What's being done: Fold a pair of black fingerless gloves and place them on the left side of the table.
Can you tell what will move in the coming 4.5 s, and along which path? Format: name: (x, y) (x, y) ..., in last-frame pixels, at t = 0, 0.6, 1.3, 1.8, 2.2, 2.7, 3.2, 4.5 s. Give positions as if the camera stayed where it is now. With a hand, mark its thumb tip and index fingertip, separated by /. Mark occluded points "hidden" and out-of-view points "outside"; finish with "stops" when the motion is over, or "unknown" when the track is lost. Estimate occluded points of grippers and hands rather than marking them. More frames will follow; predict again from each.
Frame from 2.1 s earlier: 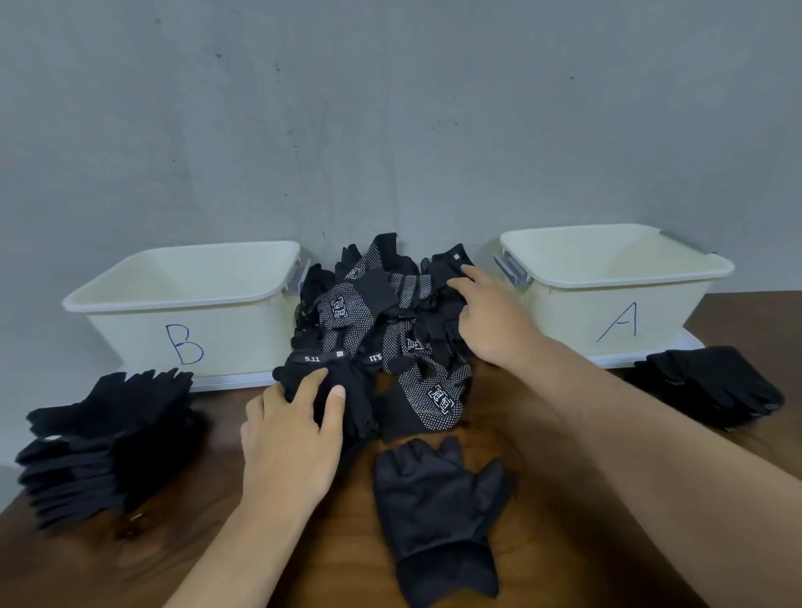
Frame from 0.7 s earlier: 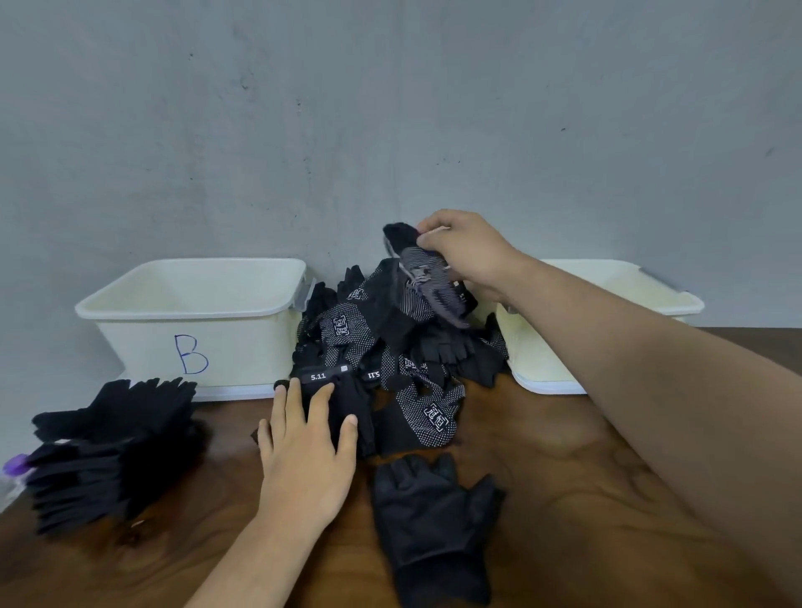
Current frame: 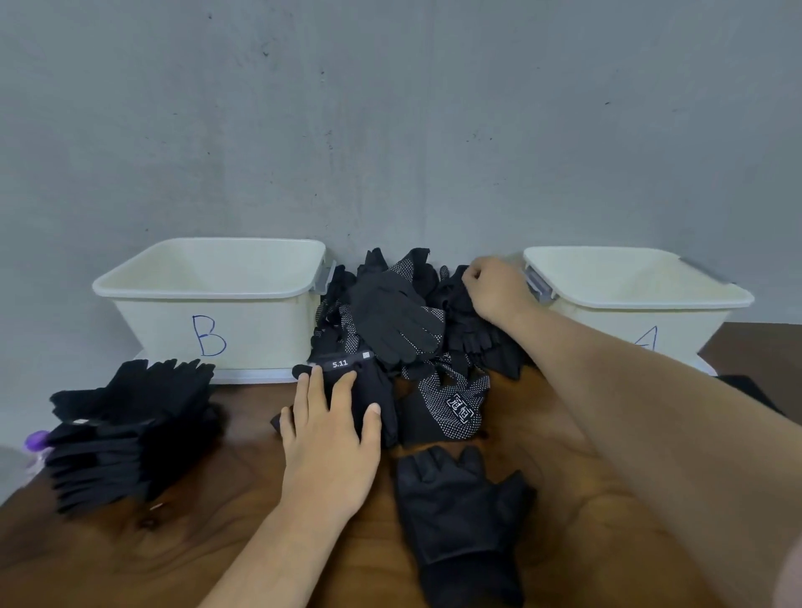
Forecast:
black fingerless glove with 5.11 strap: (459, 288) (485, 237) (541, 401) (620, 425) (586, 425) (612, 469) (605, 416) (601, 495)
black full-finger glove with dotted palm: (442, 406) (442, 406) (442, 406) (442, 406) (445, 406) (449, 407) (453, 407) (382, 385)
left hand: (368, 401)/(349, 366) (369, 402)/(350, 367) (436, 426)/(445, 438) (522, 469)/(526, 463) (490, 391)/(500, 382) (492, 402)/(503, 405) (475, 431)/(456, 409) (515, 415)/(533, 423)
right hand: (479, 278)/(476, 291) (488, 236)/(478, 230) (545, 371)/(533, 356) (582, 411)/(577, 358) (563, 430)/(535, 376) (562, 398)/(560, 413) (598, 375)/(580, 378) (548, 422)/(530, 409)

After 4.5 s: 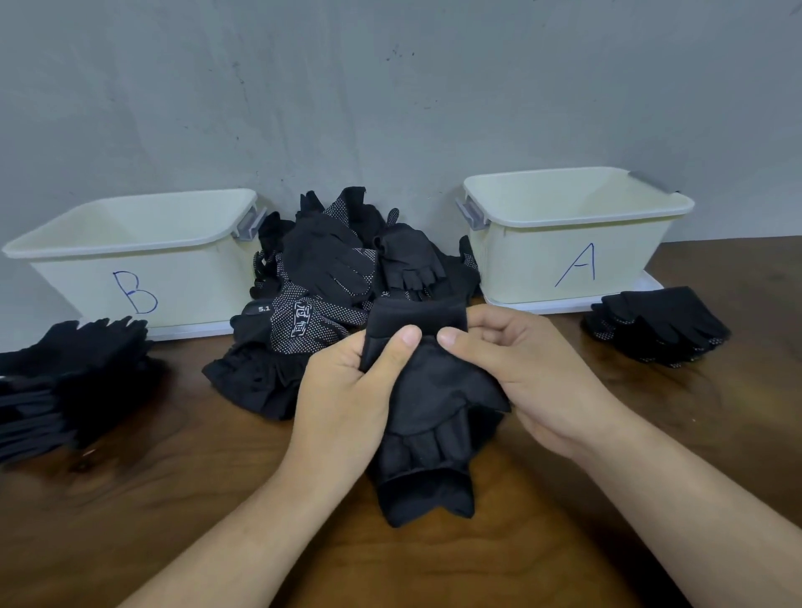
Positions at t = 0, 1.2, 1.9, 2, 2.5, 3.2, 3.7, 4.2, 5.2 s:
black fingerless glove: (426, 483) (447, 408) (448, 421) stops
black fingerless glove with 5.11 strap: (429, 382) (454, 285) (431, 320) (430, 363) (431, 380) (437, 365) (437, 372) (439, 376) (446, 378)
left hand: (408, 331)/(427, 338) (446, 398)/(449, 371) (371, 363)/(377, 352) (367, 368)/(375, 350) (387, 395)/(390, 363) (419, 402)/(404, 334) (400, 386)/(408, 339) (430, 401)/(443, 364) (425, 405)/(444, 361)
right hand: (447, 337)/(434, 328) (489, 256)/(475, 249) (463, 311)/(450, 301) (461, 337)/(450, 321) (479, 376)/(454, 372) (458, 385)/(439, 379) (460, 379)/(437, 379) (455, 399)/(429, 362) (482, 361)/(499, 375)

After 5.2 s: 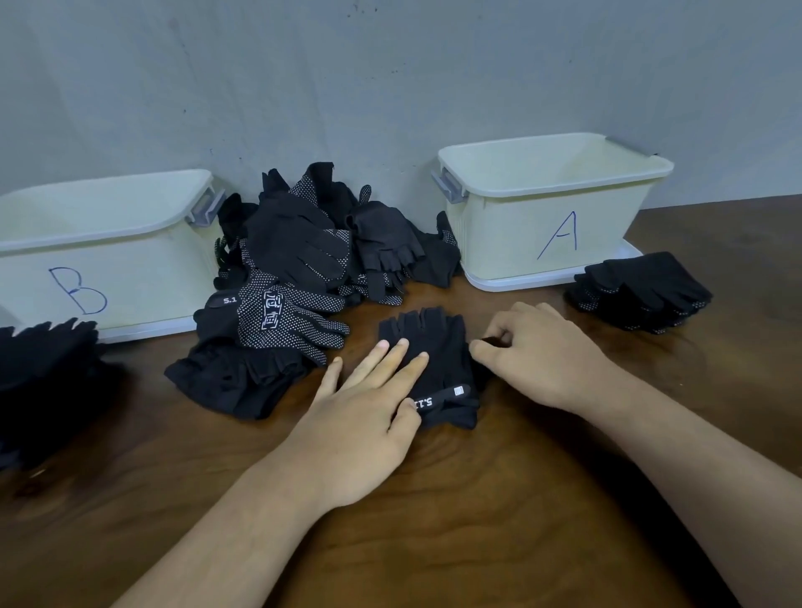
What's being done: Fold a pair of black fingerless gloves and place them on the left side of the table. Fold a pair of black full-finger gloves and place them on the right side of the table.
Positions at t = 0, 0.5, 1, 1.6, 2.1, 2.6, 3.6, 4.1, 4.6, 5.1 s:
black fingerless glove: (445, 414) (445, 414) (445, 414) (444, 354) (332, 304) outside outside outside hidden hidden
black fingerless glove with 5.11 strap: (432, 361) (435, 362) (431, 361) (440, 331) (367, 292) (125, 319) (30, 330) (39, 338) (12, 344) (12, 344)
left hand: (412, 392)/(429, 344) (411, 394)/(430, 346) (410, 393)/(426, 341) (396, 315)/(366, 268) (329, 330)/(311, 240) (23, 367)/outside outside outside (78, 310)/(107, 294) (240, 311)/(235, 310)
right hand: (469, 341)/(487, 354) (500, 315)/(475, 309) (455, 332)/(439, 328) (465, 322)/(462, 282) (401, 302)/(397, 244) (156, 310)/(105, 254) outside/(21, 316) outside/(21, 310) (163, 320)/(134, 296) (399, 335)/(375, 318)

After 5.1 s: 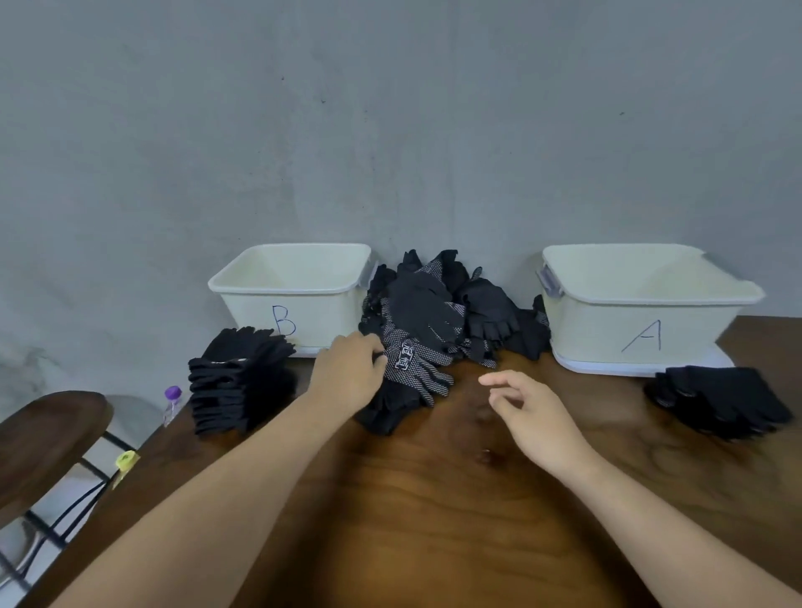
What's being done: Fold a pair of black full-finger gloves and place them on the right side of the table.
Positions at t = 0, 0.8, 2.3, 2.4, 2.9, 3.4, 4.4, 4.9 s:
black full-finger glove with dotted palm: (405, 360) (469, 342) (490, 437) (489, 438) (506, 451) stops
black full-finger glove with dotted palm: (424, 308) (424, 308) (424, 308) (424, 308) (424, 308) (424, 307) (541, 380) (544, 449)
left hand: (384, 355)/(379, 353) (505, 326)/(460, 323) (491, 451)/(475, 403) (479, 448)/(466, 403) (467, 437)/(464, 404) (464, 429)/(456, 396) (471, 443)/(465, 406) (471, 446)/(475, 414)
right hand: (495, 395)/(479, 380) (547, 409)/(542, 393) (522, 434)/(500, 420) (523, 434)/(499, 418) (507, 372)/(485, 359) (415, 272)/(416, 262) (531, 375)/(518, 365) (511, 412)/(518, 418)

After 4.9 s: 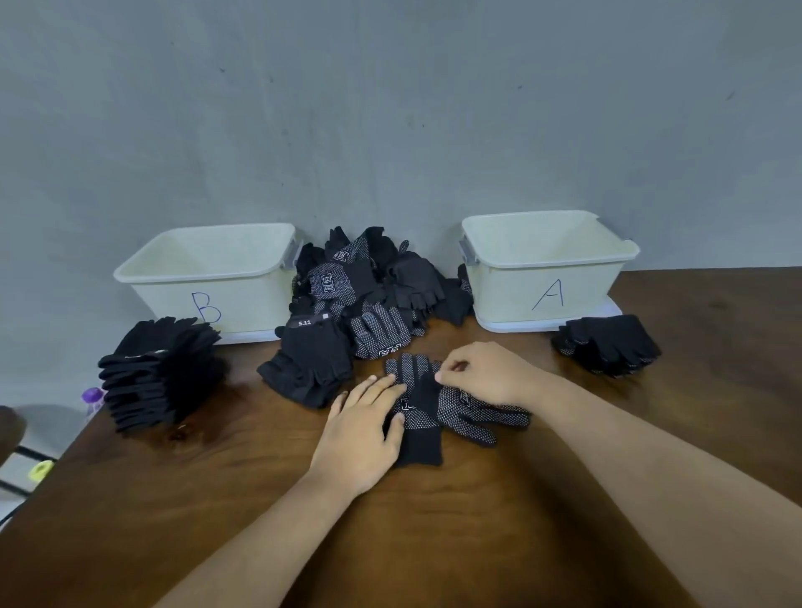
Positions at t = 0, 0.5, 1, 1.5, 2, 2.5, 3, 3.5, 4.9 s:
black full-finger glove with dotted palm: (466, 404) (476, 400) (484, 305) (460, 307) (449, 330) (436, 324) (439, 305) (442, 376) (444, 405)
left hand: (399, 408)/(403, 379) (415, 420)/(414, 390) (471, 406)/(457, 363) (416, 284)/(414, 287) (421, 256)/(416, 305) (388, 273)/(371, 331) (422, 423)/(407, 396) (423, 424)/(404, 395) (392, 406)/(400, 388)
right hand: (434, 374)/(442, 379) (456, 371)/(470, 366) (495, 274)/(488, 275) (474, 273)/(470, 280) (449, 287)/(458, 301) (449, 271)/(456, 291) (454, 270)/(445, 273) (459, 356)/(450, 357) (441, 446)/(432, 421)

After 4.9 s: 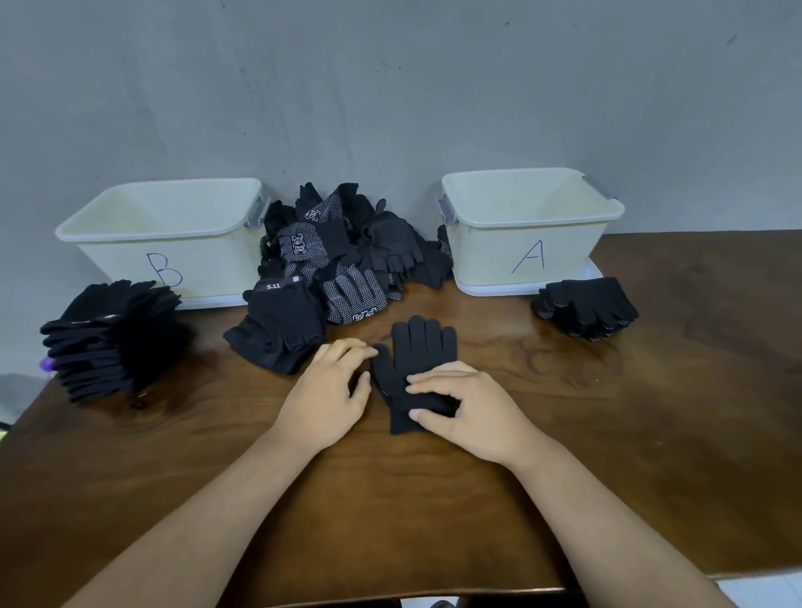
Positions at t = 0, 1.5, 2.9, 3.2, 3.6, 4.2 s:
left hand: (365, 372)/(374, 353) (386, 395)/(390, 397) (437, 369)/(438, 333) (440, 373)/(434, 332) (455, 362)/(448, 321) (393, 369)/(404, 360)
right hand: (413, 410)/(406, 386) (430, 390)/(421, 394) (452, 365)/(444, 357) (454, 369)/(448, 354) (480, 364)/(461, 352) (457, 377)/(446, 368)

